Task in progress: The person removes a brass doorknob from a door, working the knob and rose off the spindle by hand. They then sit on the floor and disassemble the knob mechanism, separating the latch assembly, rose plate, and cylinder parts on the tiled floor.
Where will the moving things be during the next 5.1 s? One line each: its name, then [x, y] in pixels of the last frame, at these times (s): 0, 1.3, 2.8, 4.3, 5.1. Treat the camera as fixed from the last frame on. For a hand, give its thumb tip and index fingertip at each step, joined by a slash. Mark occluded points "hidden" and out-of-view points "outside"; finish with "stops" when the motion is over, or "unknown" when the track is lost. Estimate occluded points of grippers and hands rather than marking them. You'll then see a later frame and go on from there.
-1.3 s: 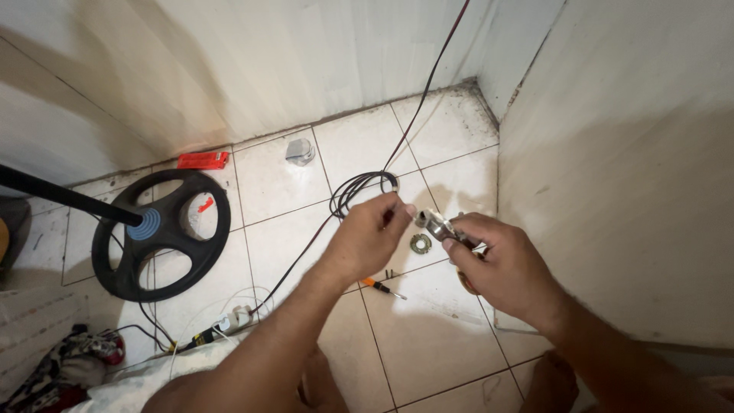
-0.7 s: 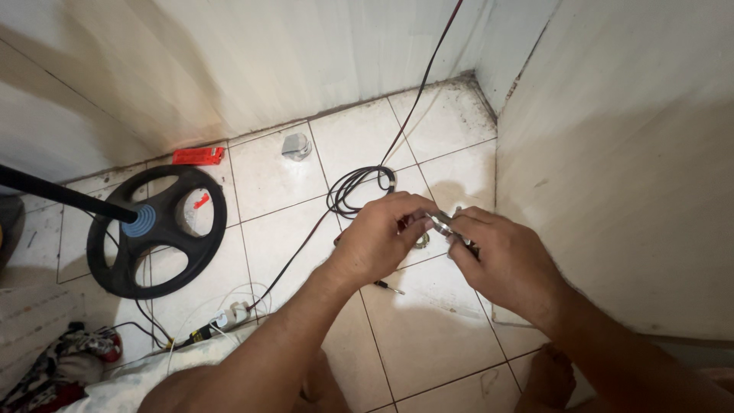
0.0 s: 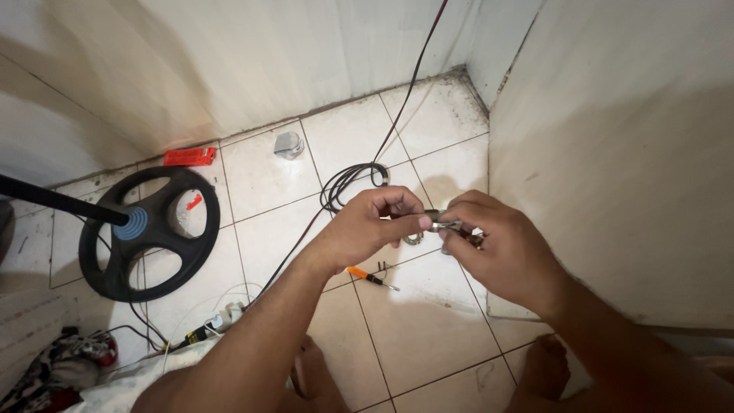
brass doorknob with silver lock mechanism and plate: [454, 231] [469, 240] [463, 245] [454, 247] [457, 245]
left hand: [423, 223]/[421, 226] [425, 207]/[435, 206] [407, 201]/[413, 206] [414, 201]/[413, 226] [412, 199]/[424, 212]
right hand: [439, 236]/[439, 226] [460, 211]/[450, 215] [453, 224]/[437, 219] [449, 219]/[439, 222] [453, 216]/[450, 226]

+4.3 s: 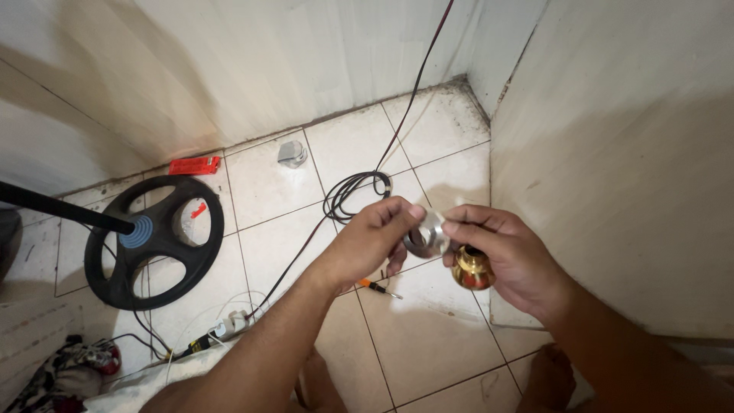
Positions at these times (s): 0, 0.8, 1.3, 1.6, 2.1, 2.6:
left hand: [418, 207]/[417, 232] [416, 206]/[428, 218] [433, 223]/[432, 208] [433, 226]/[420, 204] [442, 246]/[435, 185] [449, 241]/[442, 183]

